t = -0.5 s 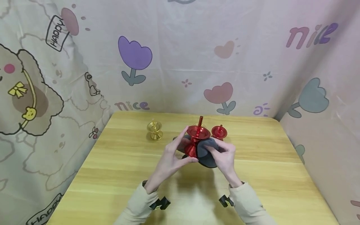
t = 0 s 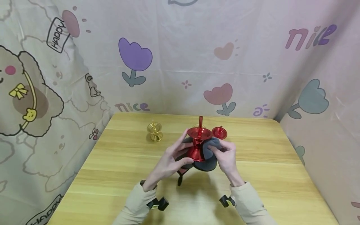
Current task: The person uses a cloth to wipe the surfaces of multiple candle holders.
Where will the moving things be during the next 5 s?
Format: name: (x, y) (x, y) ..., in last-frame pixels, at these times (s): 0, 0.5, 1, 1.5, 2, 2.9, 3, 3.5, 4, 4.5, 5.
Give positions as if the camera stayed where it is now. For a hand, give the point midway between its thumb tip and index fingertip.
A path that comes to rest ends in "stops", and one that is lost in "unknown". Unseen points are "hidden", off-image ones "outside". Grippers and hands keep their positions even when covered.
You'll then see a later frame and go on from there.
red candle holder: (198, 141) (197, 141) (198, 143) (195, 139) (196, 140) (189, 137) (188, 137) (190, 138) (190, 139) (193, 142) (189, 144)
gray and pink cloth: (208, 154) (207, 154) (207, 157) (203, 152) (204, 153) (198, 155) (198, 155) (204, 158) (203, 157) (207, 156) (208, 157)
left hand: (187, 146) (190, 146) (190, 147) (187, 144) (188, 145) (180, 141) (179, 141) (182, 141) (183, 143) (187, 143) (186, 141)
right hand: (205, 145) (203, 143) (203, 142) (198, 144) (199, 146) (195, 148) (195, 148) (198, 147) (199, 151) (201, 151) (200, 148)

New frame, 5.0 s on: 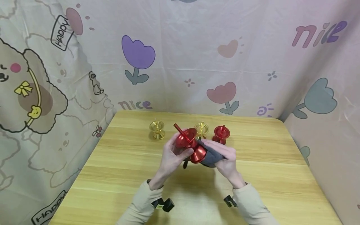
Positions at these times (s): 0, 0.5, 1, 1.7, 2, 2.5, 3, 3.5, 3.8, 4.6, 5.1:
red candle holder: (191, 143) (188, 141) (190, 142) (190, 145) (190, 141) (190, 141) (190, 143) (188, 141) (189, 140) (184, 135) (184, 135)
gray and pink cloth: (210, 157) (206, 157) (209, 156) (208, 160) (209, 154) (208, 156) (207, 159) (206, 157) (206, 158) (201, 148) (199, 149)
left hand: (188, 140) (188, 137) (186, 137) (186, 139) (185, 138) (186, 141) (187, 141) (184, 138) (184, 138) (178, 131) (177, 132)
right hand: (203, 148) (198, 152) (202, 148) (203, 147) (201, 148) (202, 147) (201, 147) (201, 146) (201, 146) (203, 147) (195, 149)

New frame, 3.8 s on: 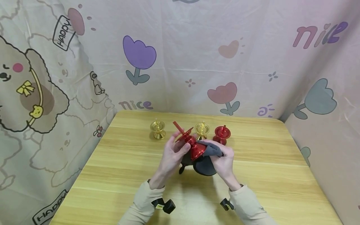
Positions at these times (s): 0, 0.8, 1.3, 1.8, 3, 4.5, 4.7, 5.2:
red candle holder: (190, 140) (186, 134) (186, 135) (187, 137) (181, 135) (180, 130) stops
gray and pink cloth: (207, 158) (202, 148) (200, 149) (202, 151) (210, 159) (218, 166) stops
left hand: (185, 138) (179, 131) (178, 132) (181, 135) (174, 132) (172, 128) (173, 128) (166, 135)
right hand: (202, 146) (204, 147) (196, 149) (198, 148) (210, 146) (227, 151) stops

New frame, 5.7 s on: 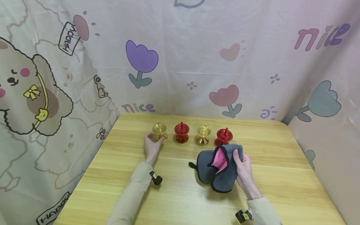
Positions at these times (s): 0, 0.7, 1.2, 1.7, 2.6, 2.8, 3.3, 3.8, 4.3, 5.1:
gold candle holder: (160, 132) (159, 132) (177, 140) (203, 162) stops
left hand: (153, 136) (157, 133) (176, 139) (203, 166) (205, 167) (205, 165) (202, 165) (202, 165) (202, 162) (203, 165)
right hand: (230, 152) (228, 154) (227, 149) (225, 153) (214, 157) (215, 158) (213, 170) (207, 163) (209, 157) (210, 158)

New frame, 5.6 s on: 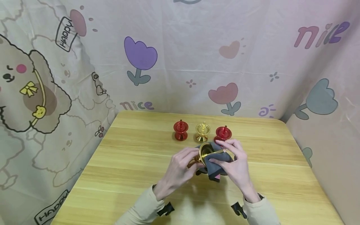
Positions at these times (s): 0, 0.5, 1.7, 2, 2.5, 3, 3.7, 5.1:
gold candle holder: (202, 157) (202, 158) (201, 158) (202, 158) (203, 159) (201, 157) (198, 156) (205, 149)
gray and pink cloth: (215, 162) (218, 165) (213, 163) (214, 163) (217, 162) (215, 162) (210, 164) (216, 155)
right hand: (210, 153) (219, 157) (206, 161) (209, 159) (214, 160) (211, 153) (206, 166) (219, 152)

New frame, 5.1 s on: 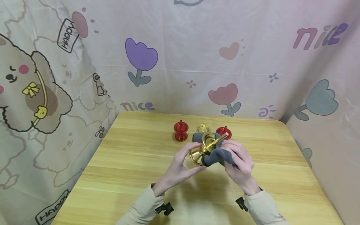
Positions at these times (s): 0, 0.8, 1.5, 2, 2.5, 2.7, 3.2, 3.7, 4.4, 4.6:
gold candle holder: (205, 149) (209, 150) (203, 157) (201, 156) (200, 156) (198, 155) (196, 154) (198, 161) (197, 158) (196, 154)
gray and pink cloth: (215, 154) (219, 156) (213, 164) (211, 162) (211, 162) (211, 160) (211, 158) (217, 160) (217, 161) (214, 163)
left hand: (200, 158) (202, 160) (197, 160) (196, 158) (196, 158) (194, 157) (193, 156) (195, 163) (193, 160) (192, 157)
right hand: (219, 152) (223, 153) (217, 160) (213, 158) (213, 157) (210, 157) (208, 161) (213, 153) (211, 155) (209, 154)

